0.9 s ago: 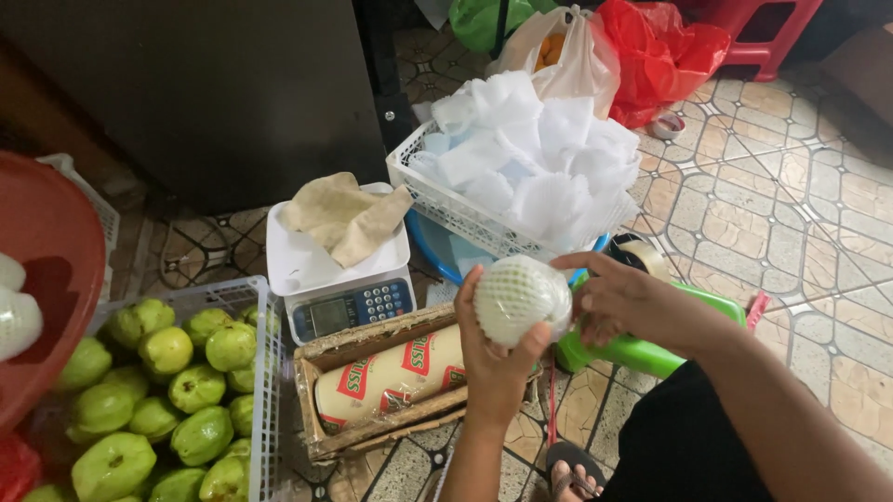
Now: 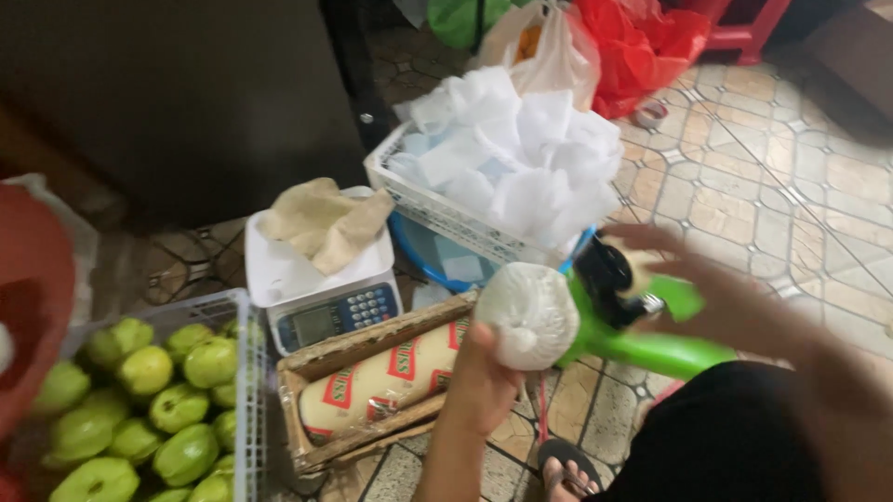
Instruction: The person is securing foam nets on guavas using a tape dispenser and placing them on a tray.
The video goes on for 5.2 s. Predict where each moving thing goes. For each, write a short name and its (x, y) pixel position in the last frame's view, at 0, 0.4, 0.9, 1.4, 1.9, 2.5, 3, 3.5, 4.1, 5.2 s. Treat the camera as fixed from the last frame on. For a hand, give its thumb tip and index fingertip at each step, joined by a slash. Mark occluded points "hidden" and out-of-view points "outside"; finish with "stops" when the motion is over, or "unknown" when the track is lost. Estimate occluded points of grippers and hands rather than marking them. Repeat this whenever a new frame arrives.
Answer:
guava wrapped in white foam net: (527, 315) (596, 376) (647, 360) (654, 366) (650, 367) (650, 364) (599, 349) (532, 318) (505, 311) (498, 302)
left hand: (485, 329)/(515, 283) (604, 377)/(593, 346) (664, 381)/(643, 333) (680, 382)/(651, 335) (674, 382)/(642, 341) (671, 382)/(645, 339) (599, 349)/(586, 327) (515, 324)/(504, 289) (490, 318)/(462, 285) (510, 320)/(461, 284)
right hand: (630, 338)/(603, 246) (674, 298)/(660, 297) (645, 299)/(644, 297) (653, 286)/(648, 289) (672, 312)/(656, 322) (656, 318)/(651, 327) (651, 318)/(644, 326) (694, 325)/(677, 328) (540, 359)/(499, 297) (541, 285)/(528, 268)

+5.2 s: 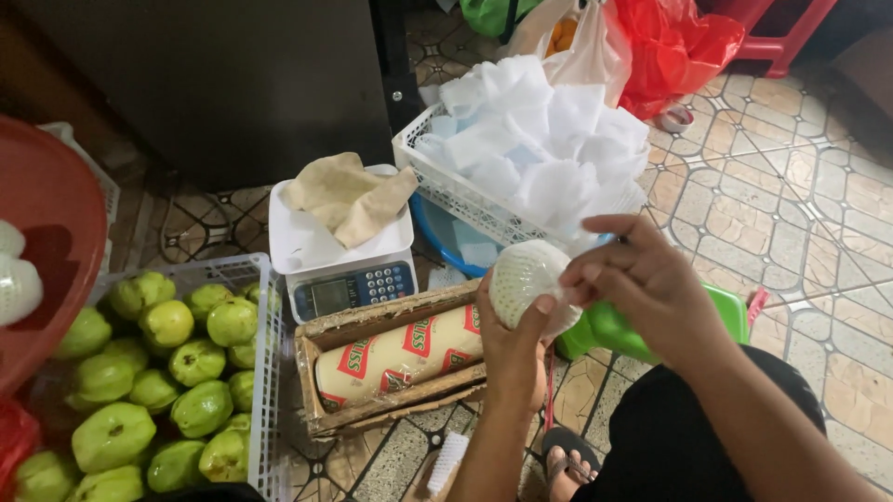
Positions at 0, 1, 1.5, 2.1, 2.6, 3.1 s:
guava wrapped in white foam net: (536, 286) (534, 286) (529, 290) (520, 294) (500, 285) (433, 286)
left hand: (551, 303)/(496, 266) (547, 309)/(490, 271) (556, 302)/(485, 275) (517, 293)/(484, 272) (486, 285)/(470, 260) (413, 305)/(396, 262)
right hand: (588, 270)/(574, 253) (573, 303)/(563, 286) (566, 306)/(560, 289) (531, 302)/(566, 296) (538, 306)/(548, 290) (476, 316)/(485, 290)

